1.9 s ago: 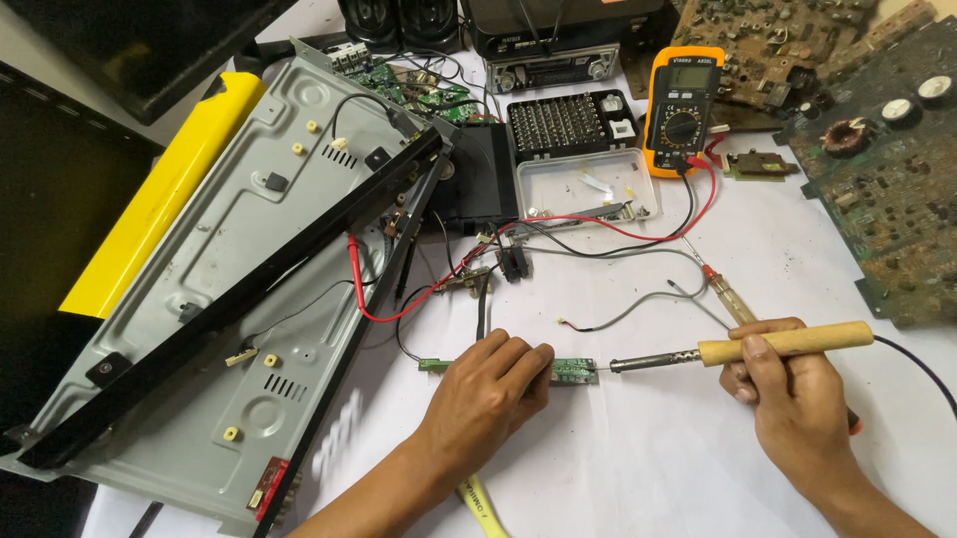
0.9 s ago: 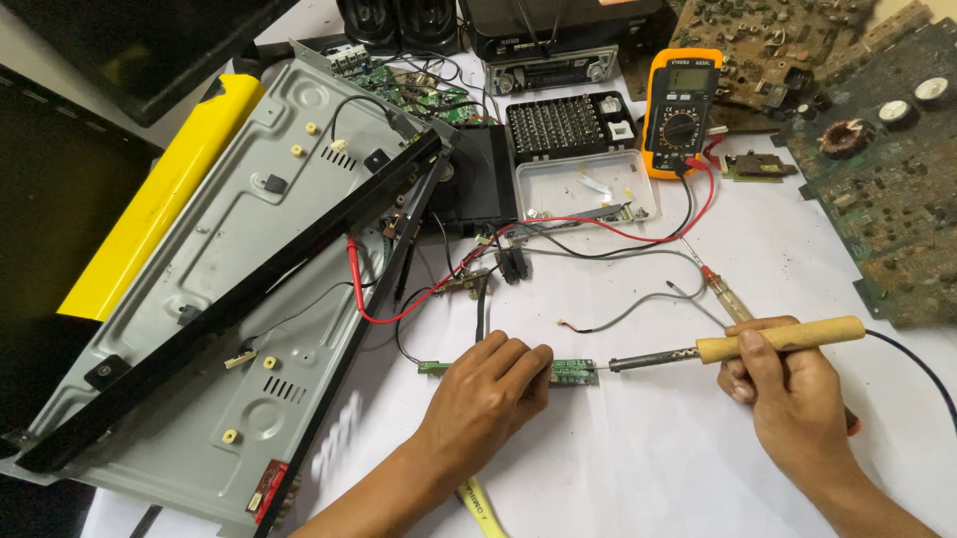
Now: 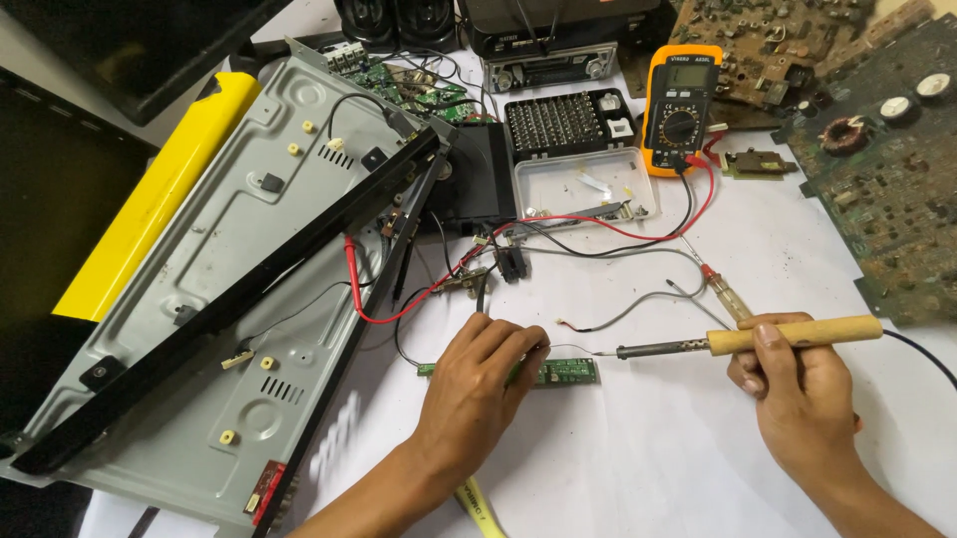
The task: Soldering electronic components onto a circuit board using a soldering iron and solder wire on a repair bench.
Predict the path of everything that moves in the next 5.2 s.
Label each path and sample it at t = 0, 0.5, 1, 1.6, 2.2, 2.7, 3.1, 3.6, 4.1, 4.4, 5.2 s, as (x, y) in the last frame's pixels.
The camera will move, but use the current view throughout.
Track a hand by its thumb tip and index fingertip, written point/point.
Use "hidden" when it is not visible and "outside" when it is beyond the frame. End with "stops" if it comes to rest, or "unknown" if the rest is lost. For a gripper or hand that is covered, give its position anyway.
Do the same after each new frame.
left hand: (543, 346)/(541, 344) (555, 344)/(546, 345) (556, 346)/(542, 348) (553, 357)/(547, 359) stops

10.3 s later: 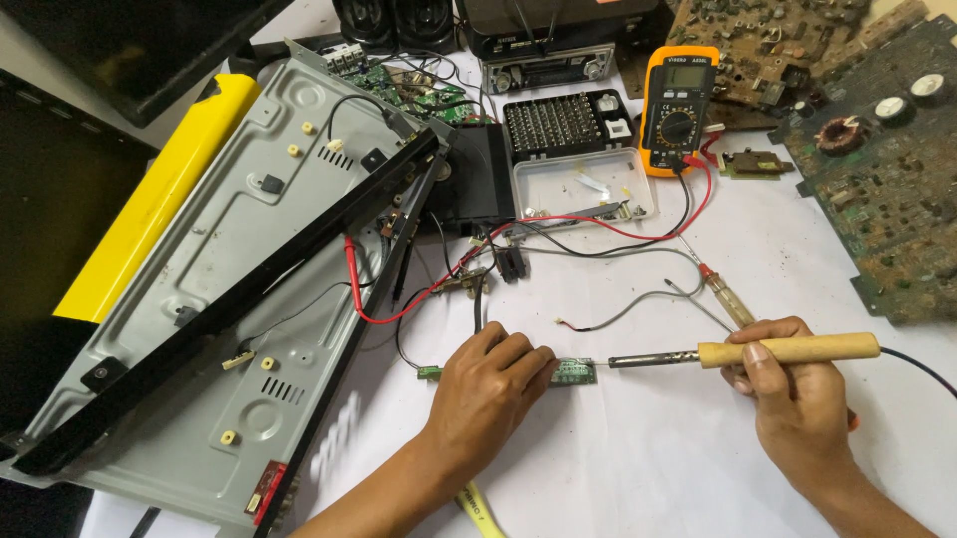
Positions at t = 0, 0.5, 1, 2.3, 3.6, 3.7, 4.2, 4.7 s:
right hand: (752, 345)/(740, 346) (754, 340)/(739, 343) (758, 338)/(739, 342) (756, 338)/(737, 342) (756, 338)/(737, 343) (755, 338)/(738, 343) (756, 337)/(737, 343) (767, 331)/(743, 338)

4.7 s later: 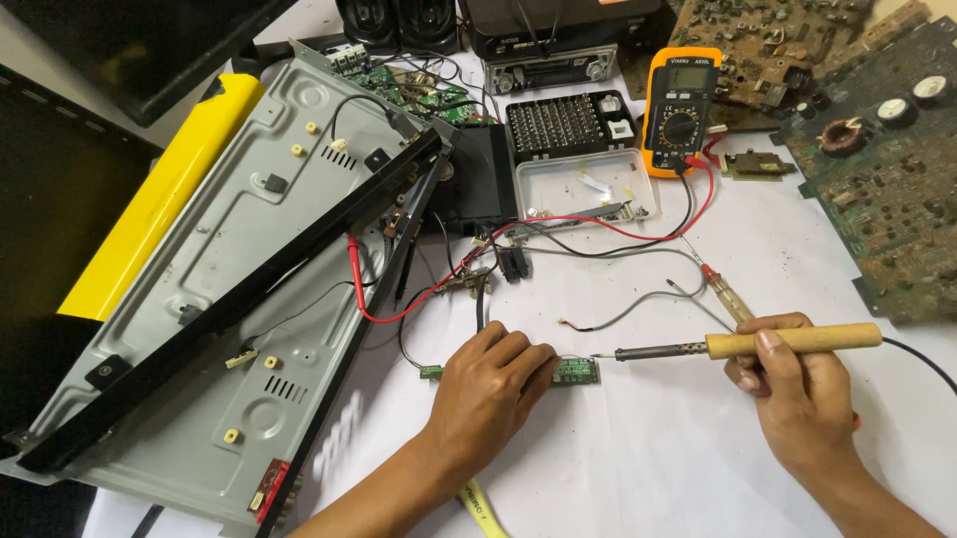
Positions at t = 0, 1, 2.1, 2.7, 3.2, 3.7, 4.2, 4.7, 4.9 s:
right hand: (769, 332)/(745, 339) (756, 336)/(737, 346) (751, 339)/(734, 346) (752, 337)/(732, 344) (753, 339)/(735, 346) (763, 336)/(741, 345) (756, 338)/(736, 348) stops

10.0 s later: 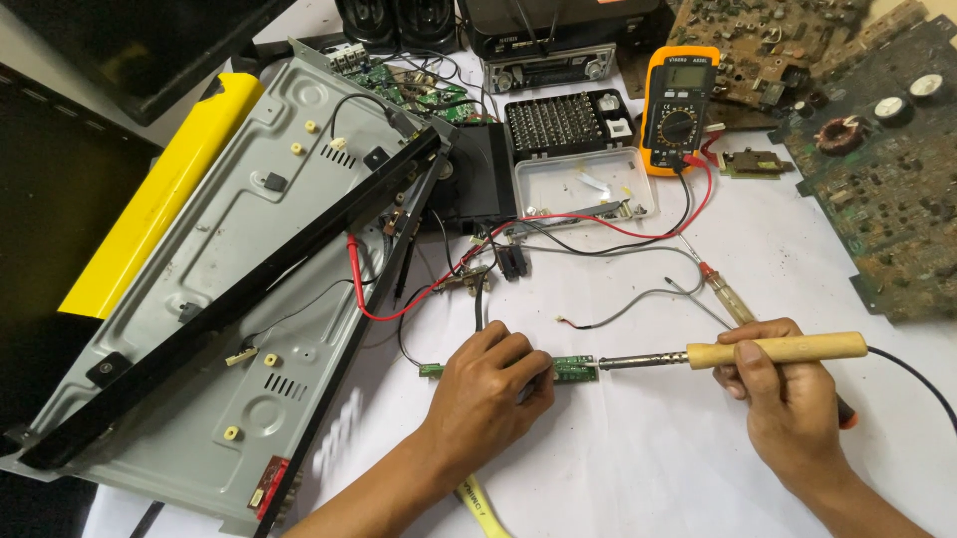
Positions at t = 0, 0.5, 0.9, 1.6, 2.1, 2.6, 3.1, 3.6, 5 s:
right hand: (746, 342)/(729, 346) (745, 344)/(726, 347) (744, 344)/(727, 347) (746, 353)/(729, 352) (749, 357)/(729, 354) (748, 355)/(729, 353) (749, 353)/(730, 351) (748, 353)/(729, 351) (751, 363)/(731, 356)

